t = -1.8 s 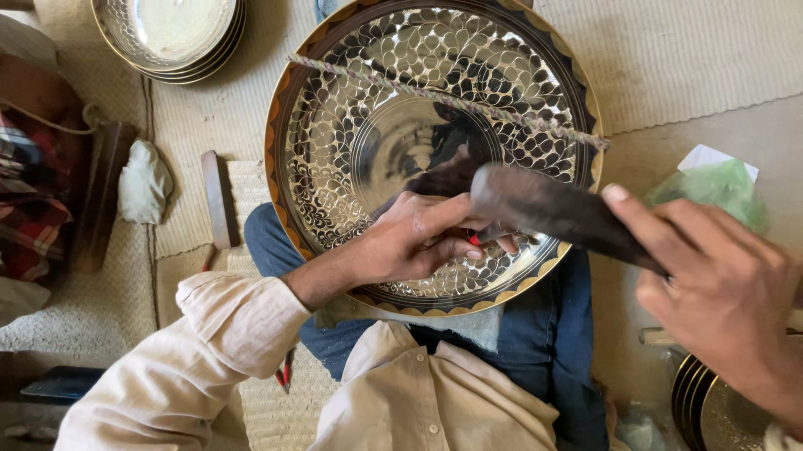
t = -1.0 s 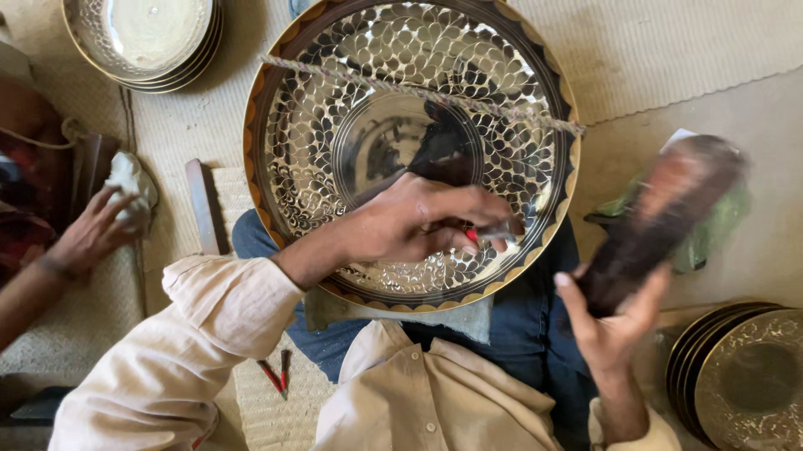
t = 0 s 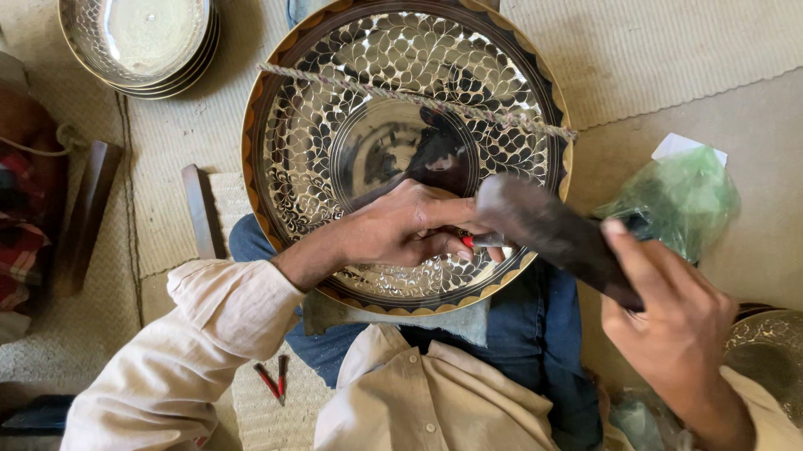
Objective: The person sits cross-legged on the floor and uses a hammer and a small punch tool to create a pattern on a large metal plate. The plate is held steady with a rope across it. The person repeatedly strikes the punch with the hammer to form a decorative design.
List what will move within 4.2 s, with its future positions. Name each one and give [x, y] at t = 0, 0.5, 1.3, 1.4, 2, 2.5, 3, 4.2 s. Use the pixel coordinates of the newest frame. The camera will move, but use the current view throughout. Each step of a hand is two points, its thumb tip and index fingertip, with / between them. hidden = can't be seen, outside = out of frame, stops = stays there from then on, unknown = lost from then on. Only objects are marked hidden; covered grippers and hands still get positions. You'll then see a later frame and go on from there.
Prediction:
dark wooden hammer stick: [577, 248] [638, 239] [732, 231] [588, 245] [593, 248] [584, 248] [667, 242] [592, 245]
small metal punch with red band: [482, 241] [487, 240] [490, 228] [484, 231] [494, 241] [485, 240] [499, 243] [485, 231]
left hand: [471, 257]/[510, 223] [475, 255]/[514, 223] [474, 247]/[502, 209] [478, 244]/[506, 214] [478, 254]/[518, 230] [476, 247]/[517, 232] [470, 248]/[518, 229] [477, 244]/[511, 212]
right hand: [606, 289]/[645, 219] [620, 289]/[643, 223] [622, 276]/[669, 246] [611, 286]/[641, 238] [598, 277]/[645, 233] [614, 285]/[648, 228] [624, 291]/[673, 233] [636, 279]/[660, 233]

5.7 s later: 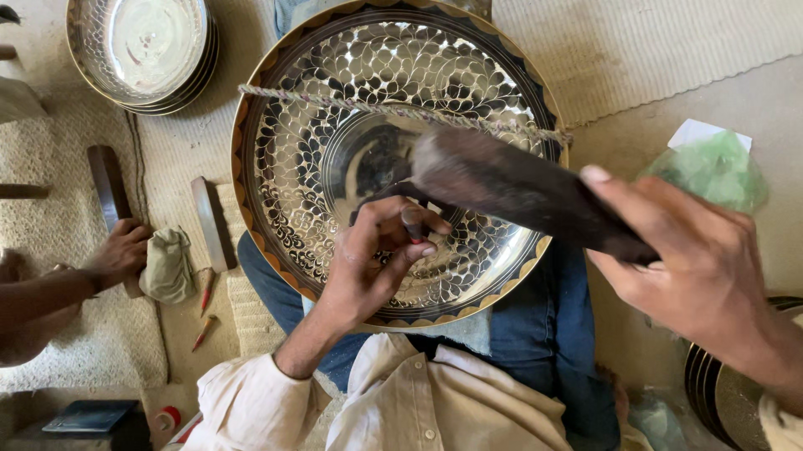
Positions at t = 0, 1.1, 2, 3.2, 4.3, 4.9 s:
dark wooden hammer stick: [552, 200] [538, 169] [537, 187] [576, 159] hidden hidden
small metal punch with red band: [414, 228] [417, 222] [423, 224] [254, 227] [234, 354] [246, 330]
left hand: [424, 246]/[413, 206] [424, 240]/[420, 204] [422, 244]/[426, 209] [286, 228]/[249, 205] [252, 328]/[247, 341] [243, 326]/[241, 340]
right hand: [590, 243]/[598, 172] [610, 217]/[552, 158] [600, 214]/[559, 146] [607, 206]/[618, 115] [514, 286]/[540, 256] [506, 265]/[526, 236]

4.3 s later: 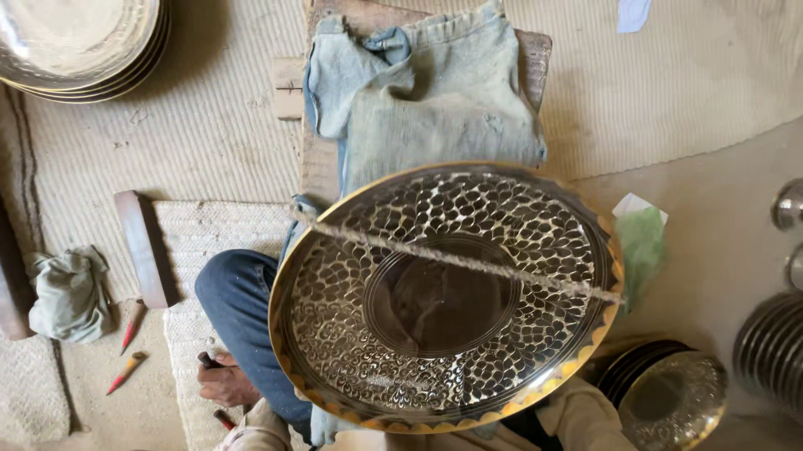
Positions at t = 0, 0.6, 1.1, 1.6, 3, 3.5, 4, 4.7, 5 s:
large engraved metal plate: [445, 297] [445, 297] [445, 297] [445, 297] [445, 297] [520, 231] [492, 207] [520, 212] [532, 223]
small metal punch with red band: [210, 363] [229, 338] [239, 342] [258, 335] [273, 270] [405, 116] [377, 119] [388, 111] [393, 120]
twisted rope: [457, 259] [457, 259] [457, 259] [457, 259] [457, 259] [555, 172] [535, 154] [552, 140] [559, 149]
left hand: [234, 337]/[225, 350] [227, 333]/[221, 348] [242, 332]/[234, 349] [268, 330]/[258, 342] [289, 255]/[298, 260] [434, 127]/[436, 90] [406, 114]/[398, 107] [419, 109]/[419, 95] [428, 117]/[424, 104]
right hand: [515, 318]/[538, 292] [510, 297]/[526, 273] [532, 287]/[546, 263] [568, 335]/[583, 314] [656, 250]/[673, 221] [661, 235]/[665, 258] [605, 304]/[604, 333] [686, 165]/[682, 146] [702, 192]/[688, 167]

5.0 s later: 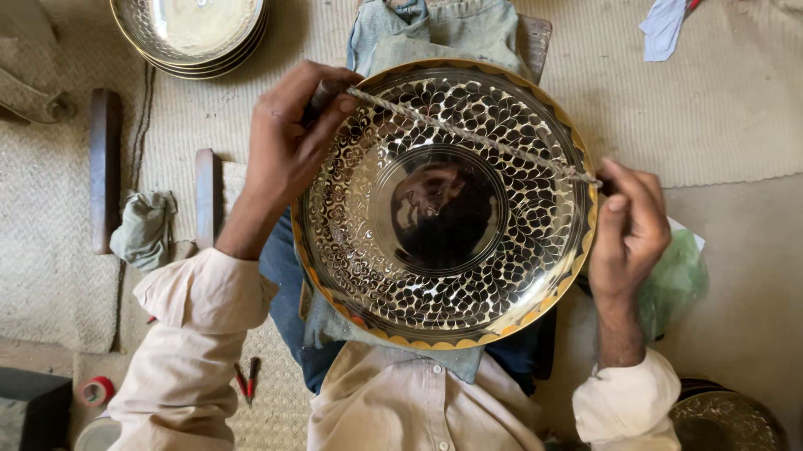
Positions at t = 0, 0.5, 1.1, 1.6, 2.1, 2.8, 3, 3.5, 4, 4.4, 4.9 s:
dark wooden hammer stick: [546, 342] [543, 350] [622, 286] [688, 287] [660, 281] [549, 274] [549, 272] [563, 265] [559, 284] [547, 273] [543, 271]
small metal punch with red band: [321, 96] [320, 201] [393, 237] [437, 241] [442, 252] [443, 256] [444, 256] [442, 258] [434, 265] [437, 258] [432, 251]
left hand: [355, 97]/[353, 84] [332, 215]/[339, 208] [406, 263]/[397, 219] [435, 262]/[441, 225] [439, 272]/[448, 239] [436, 272]/[450, 243] [435, 274]/[451, 242] [433, 273]/[453, 245] [425, 270]/[452, 246] [425, 268]/[452, 243] [427, 268]/[441, 237]
right hand: [613, 194]/[609, 171] [546, 325]/[560, 301] [603, 318]/[607, 294] [590, 333]/[624, 312] [585, 327]/[650, 287] [581, 315]/[602, 276] [585, 314]/[606, 256] [581, 318]/[594, 250] [584, 311]/[587, 247] [587, 311]/[577, 249] [583, 315]/[569, 251]

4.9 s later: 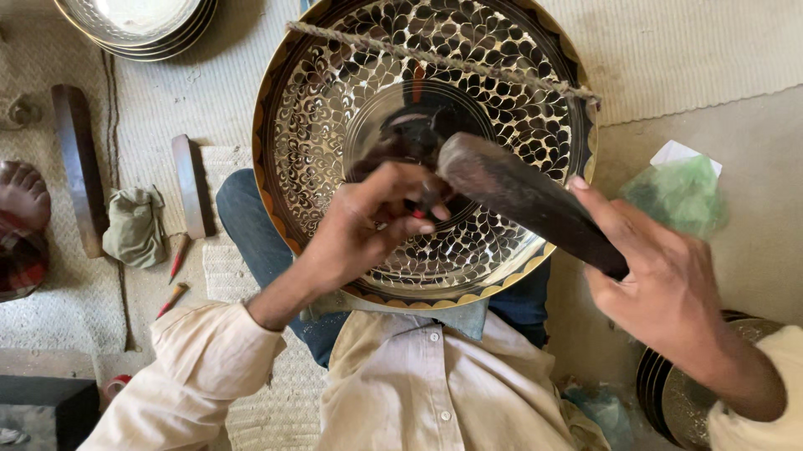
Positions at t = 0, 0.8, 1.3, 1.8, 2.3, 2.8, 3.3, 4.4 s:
dark wooden hammer stick: [552, 213] [587, 212] [554, 227] [556, 234] [615, 200] [574, 226] [551, 233] [552, 235]
small metal punch with red band: [424, 204] [439, 220] [437, 223] [433, 229] [431, 215] [431, 220] [433, 227] [432, 231]
left hand: [421, 225]/[432, 187] [429, 236]/[447, 208] [412, 233]/[452, 209] [423, 241]/[450, 210] [426, 230]/[446, 199] [414, 238]/[437, 208] [420, 242]/[447, 215] [405, 242]/[450, 216]
right hand: [600, 256]/[578, 185] [586, 268]/[592, 197] [598, 260]/[586, 194] [603, 264]/[606, 186] [601, 261]/[630, 180] [610, 257]/[626, 193] [583, 271]/[584, 201] [590, 269]/[581, 200]

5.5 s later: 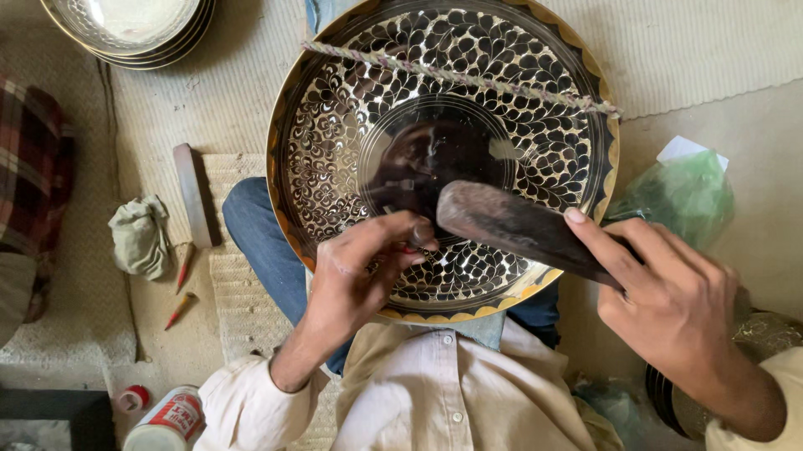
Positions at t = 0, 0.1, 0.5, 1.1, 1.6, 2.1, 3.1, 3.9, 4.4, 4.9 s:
dark wooden hammer stick: [562, 241] [564, 242] [558, 247] [550, 241] [552, 222] [558, 218] [544, 232] [539, 232] [524, 215] [527, 215]
small metal punch with red band: [418, 239] [420, 244] [413, 250] [418, 246] [419, 238] [419, 242] [373, 250] [384, 258] [386, 248] [389, 248]
left hand: [408, 250]/[419, 219] [412, 257]/[424, 231] [416, 255]/[423, 229] [417, 253]/[430, 219] [408, 252]/[424, 222] [407, 256]/[426, 219] [386, 263]/[356, 233] [393, 265]/[363, 235] [395, 265]/[372, 234] [392, 266]/[373, 232]
right hand: [621, 271]/[578, 213] [631, 267]/[581, 215] [601, 271]/[581, 212] [593, 270]/[557, 209] [590, 268]/[585, 190] [602, 270]/[573, 197] [612, 255]/[551, 200] [599, 245]/[516, 204] [603, 247]/[528, 178] [605, 245]/[527, 191]

